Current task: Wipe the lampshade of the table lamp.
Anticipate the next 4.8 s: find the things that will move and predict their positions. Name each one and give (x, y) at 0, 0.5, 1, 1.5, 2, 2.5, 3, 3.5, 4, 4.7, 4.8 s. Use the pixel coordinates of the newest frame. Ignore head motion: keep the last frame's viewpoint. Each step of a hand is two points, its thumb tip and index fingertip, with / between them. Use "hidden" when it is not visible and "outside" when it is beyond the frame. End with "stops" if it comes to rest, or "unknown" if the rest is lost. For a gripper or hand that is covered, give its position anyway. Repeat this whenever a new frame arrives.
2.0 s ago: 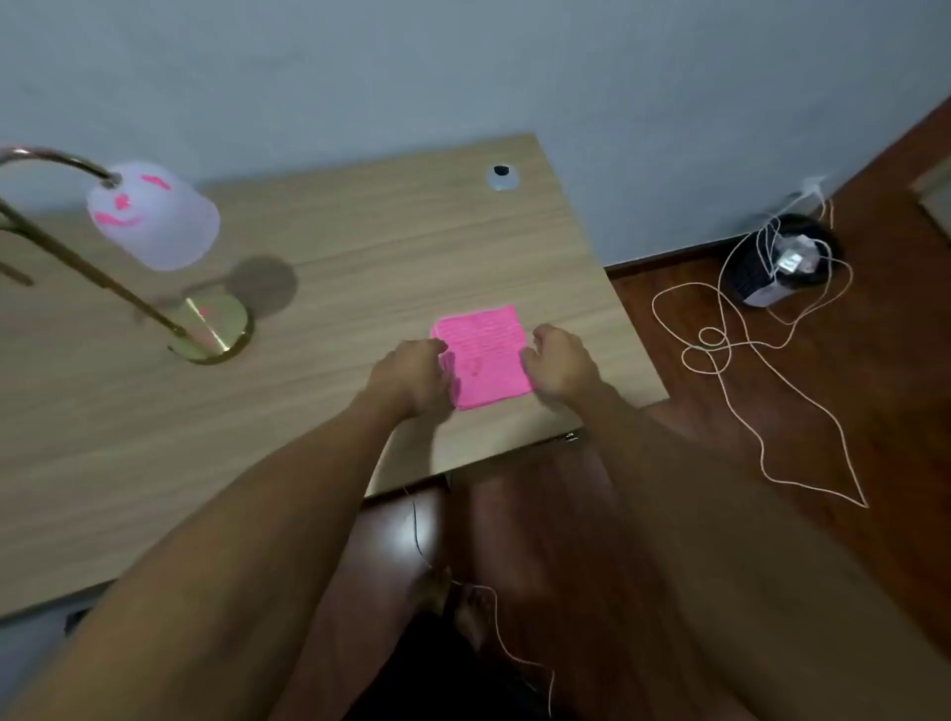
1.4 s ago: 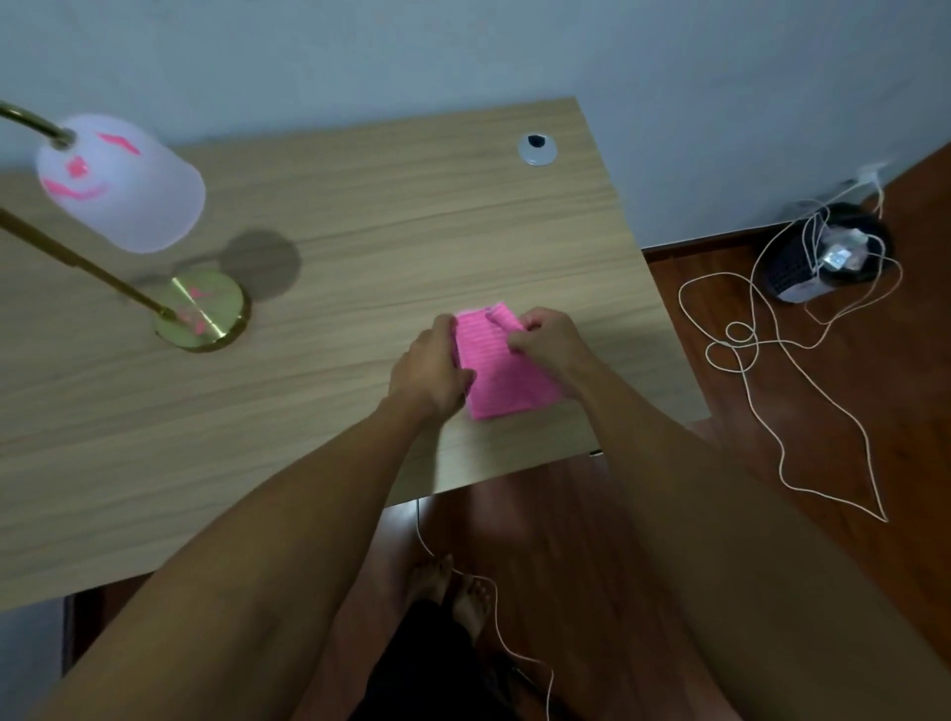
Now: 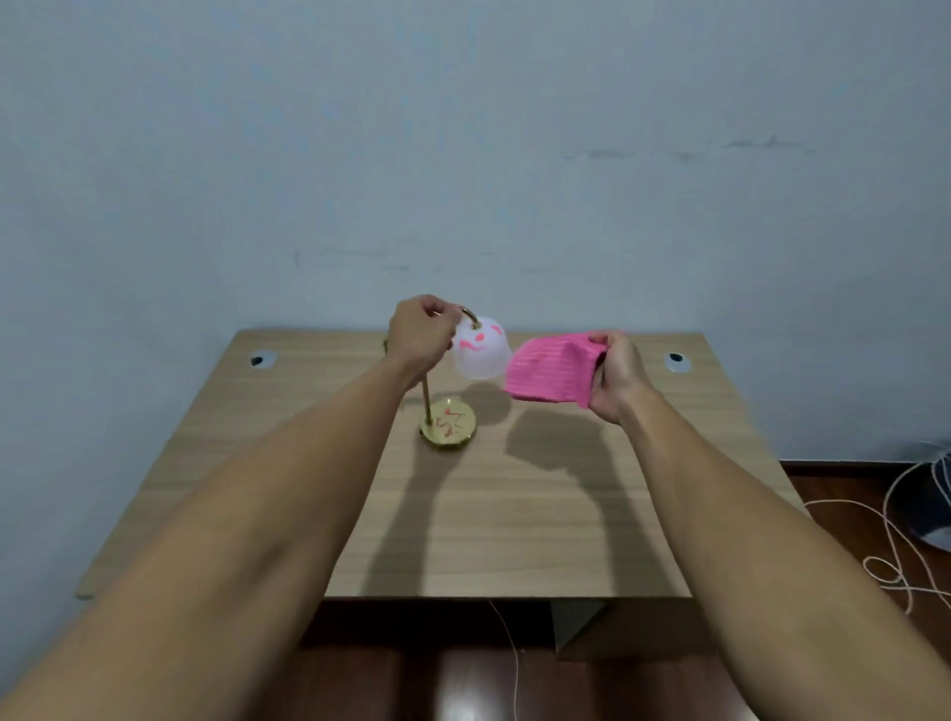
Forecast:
pink rag: (556, 370) (508, 333) (483, 308) (490, 312) (487, 315) (485, 324) (482, 329) (480, 351) (480, 352) (475, 367) (472, 350)
left hand: (454, 315)/(458, 323) (428, 325)/(424, 327) (427, 321)/(404, 331) (427, 321)/(405, 331) (427, 320)/(411, 332) (428, 323)/(417, 334) (425, 322)/(413, 333) (426, 322)/(418, 335) (427, 323)/(427, 330) stops
right hand: (591, 342)/(574, 341) (509, 319)/(499, 331) (476, 306)/(459, 305) (483, 312)/(472, 302) (480, 312)/(475, 302) (469, 310)/(472, 299) (465, 327)/(483, 304) (443, 377)/(479, 337) (444, 389)/(467, 339) (450, 403)/(455, 356) (440, 386)/(448, 340)

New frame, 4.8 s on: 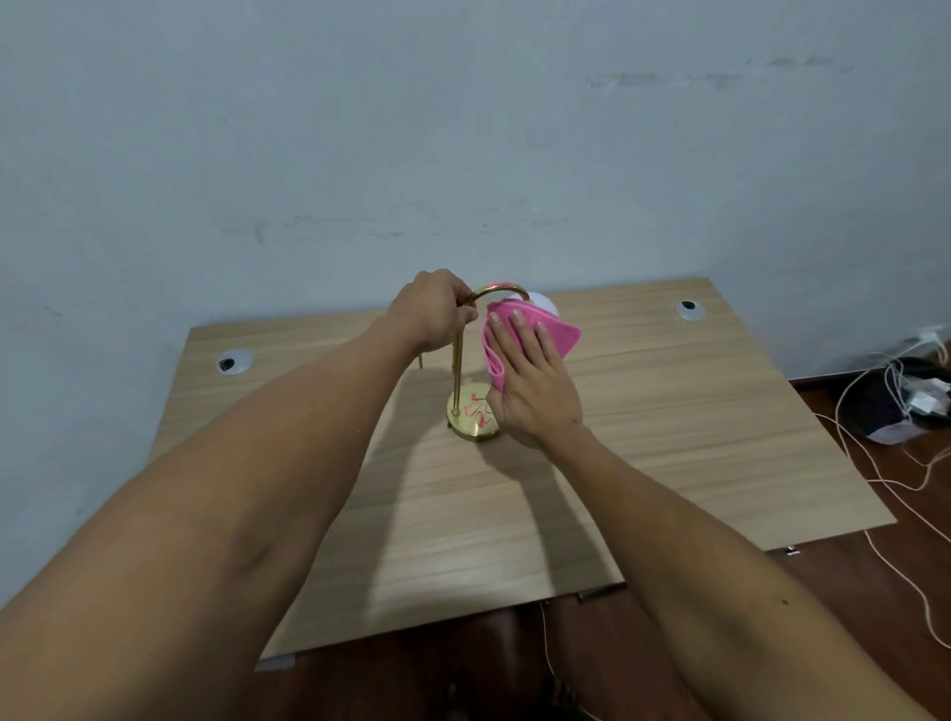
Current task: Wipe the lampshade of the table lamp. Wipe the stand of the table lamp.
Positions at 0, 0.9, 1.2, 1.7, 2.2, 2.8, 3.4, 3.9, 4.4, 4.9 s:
pink rag: (528, 336) (575, 349) (535, 378) (586, 311) (547, 400) (544, 409) (549, 272) (515, 300) (522, 294) (518, 303)
left hand: (473, 309)/(471, 315) (472, 310)/(468, 315) (473, 310)/(471, 314) (474, 310)/(471, 316) (473, 309)/(470, 315) (473, 311)/(471, 317) (463, 345)/(426, 290) (426, 355)/(423, 363) stops
right hand: (495, 382)/(495, 326) (586, 327)/(561, 314) (518, 371)/(516, 377) (587, 312)/(565, 327) (572, 372)/(553, 376) (579, 380)/(569, 390) (546, 275)/(535, 297) (471, 308)/(476, 284) (501, 299)/(501, 276) (497, 323)/(508, 269)

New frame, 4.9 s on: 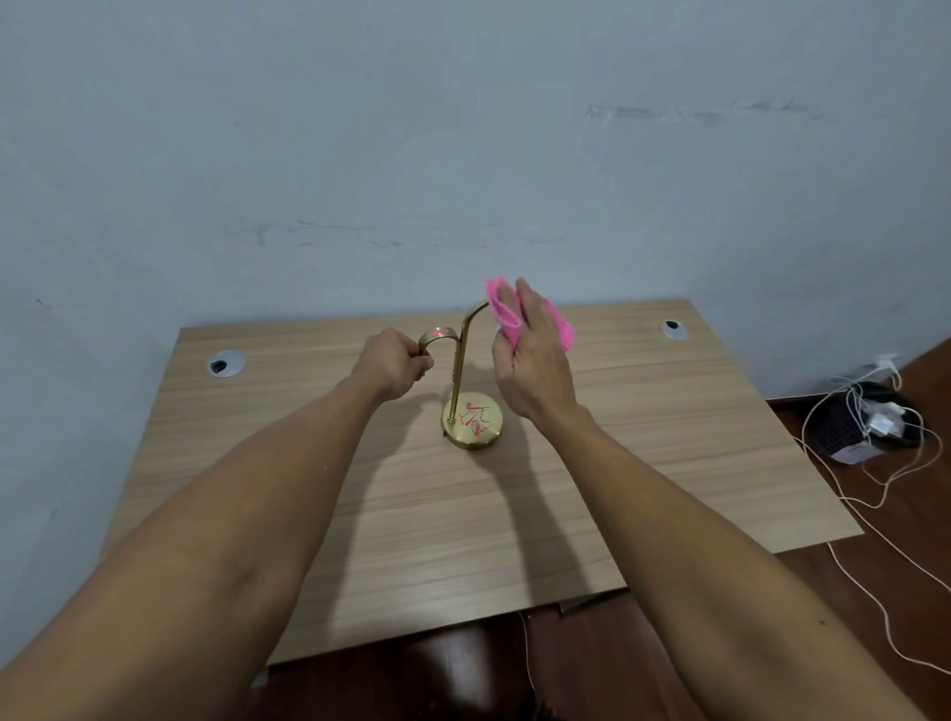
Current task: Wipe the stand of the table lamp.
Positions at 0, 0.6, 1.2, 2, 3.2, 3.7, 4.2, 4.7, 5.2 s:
pink rag: (525, 314) (511, 316) (519, 307) (487, 348) (468, 345) (555, 331) (484, 330) (488, 399) (478, 415)
right hand: (504, 331)/(515, 281) (480, 350)/(472, 306) (503, 305)/(493, 295) (518, 327)/(498, 327) (454, 340)/(439, 338) (582, 329)/(553, 329) (454, 364)/(475, 308) (507, 367)/(484, 372) (498, 378)/(472, 393)

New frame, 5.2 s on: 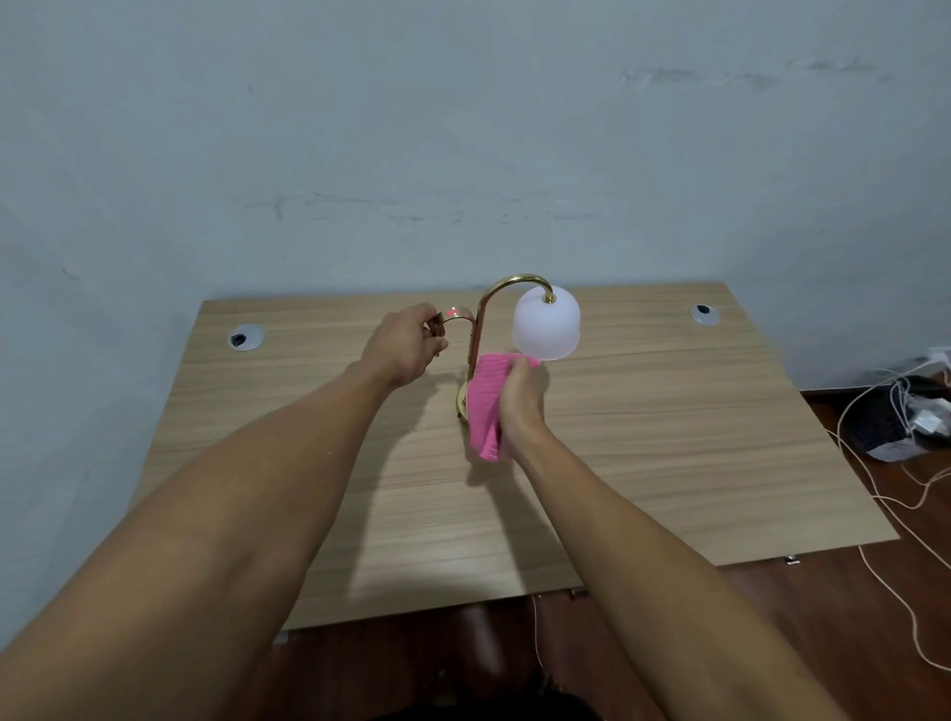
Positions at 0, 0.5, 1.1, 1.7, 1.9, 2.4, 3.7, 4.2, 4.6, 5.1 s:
pink rag: (492, 398) (481, 330) (469, 310) (463, 321) (460, 332) (463, 324) (464, 339) (513, 358) (466, 341) (511, 357)
left hand: (440, 341)/(437, 340) (439, 339)/(440, 343) (443, 353)/(442, 359) (438, 356)/(447, 356) (428, 367)/(444, 361) (440, 357)/(447, 357) (427, 368)/(440, 363) (451, 358)/(449, 356) (439, 362)/(444, 358) (449, 357)/(448, 356)
right hand: (514, 361)/(487, 376) (465, 329)/(471, 304) (458, 334)/(459, 297) (450, 352)/(448, 315) (443, 368)/(436, 328) (448, 357)/(448, 321) (438, 360)/(428, 335) (534, 340)/(493, 342) (450, 348)/(431, 343) (532, 329)/(505, 332)

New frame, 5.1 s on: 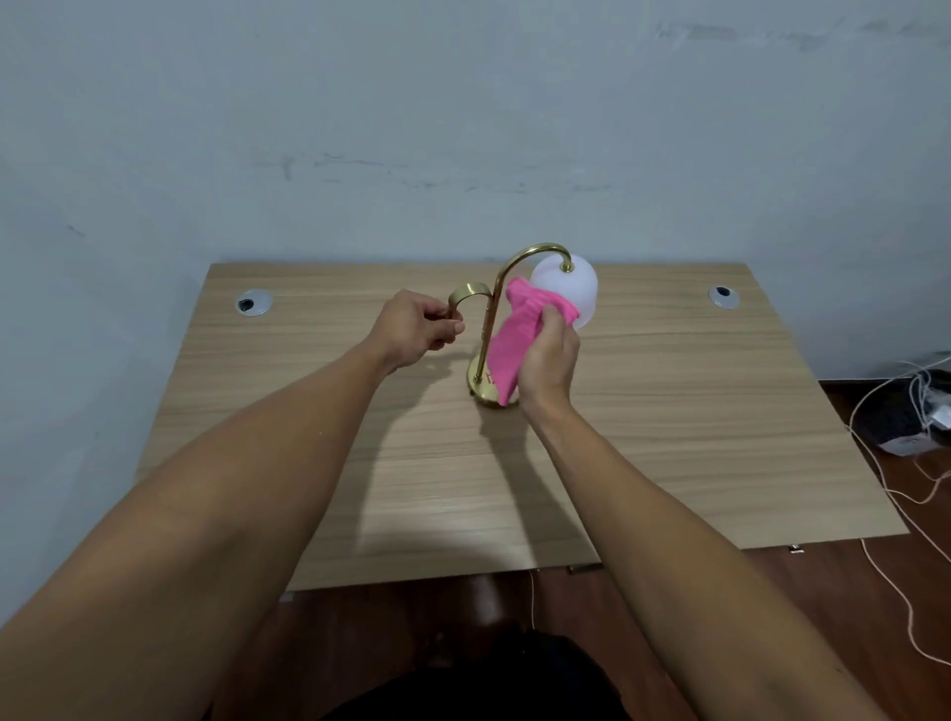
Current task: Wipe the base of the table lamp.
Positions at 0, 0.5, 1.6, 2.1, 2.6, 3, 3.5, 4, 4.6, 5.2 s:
pink rag: (522, 332) (503, 396) (527, 358) (529, 368) (529, 351) (523, 352) (533, 379) (533, 376) (528, 384) (529, 370)
left hand: (458, 329)/(457, 328) (459, 330)/(456, 328) (512, 397)/(489, 362) (510, 396)/(483, 359) (507, 401)/(483, 361) (507, 400)/(487, 361) (512, 398)/(487, 363) (502, 399)/(488, 371) (498, 323)/(494, 335) (494, 322)/(495, 334)
right hand: (545, 303)/(517, 306) (515, 359)/(495, 381) (507, 370)/(490, 355) (518, 387)/(496, 378) (511, 363)/(499, 363) (505, 364)/(494, 365) (518, 389)/(507, 370) (510, 387)/(491, 374) (506, 400)/(492, 393) (494, 382)/(503, 353)

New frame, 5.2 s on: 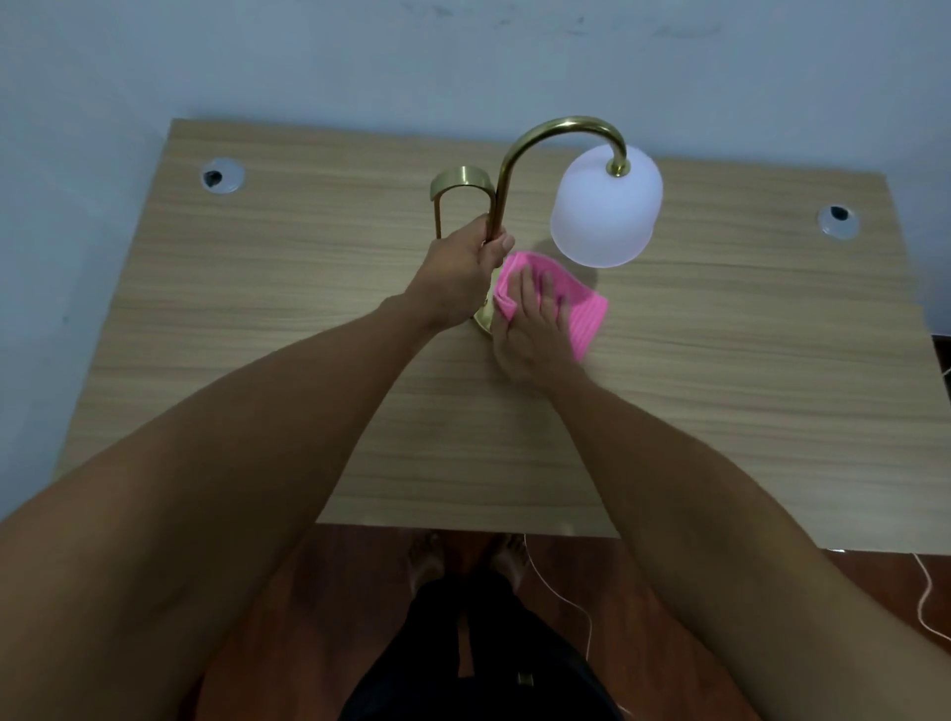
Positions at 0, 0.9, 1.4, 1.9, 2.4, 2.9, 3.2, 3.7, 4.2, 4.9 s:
pink rag: (550, 299) (486, 364) (587, 290) (520, 335) (539, 328) (555, 298) (522, 342) (590, 293) (517, 330) (551, 306)
right hand: (503, 310)/(520, 273) (444, 369)/(454, 330) (585, 294)/(554, 300) (474, 378)/(467, 331) (526, 380)/(511, 350) (532, 312)/(541, 296) (488, 344)/(502, 344) (607, 293)/(570, 300) (480, 367)/(469, 338) (538, 303)/(525, 309)

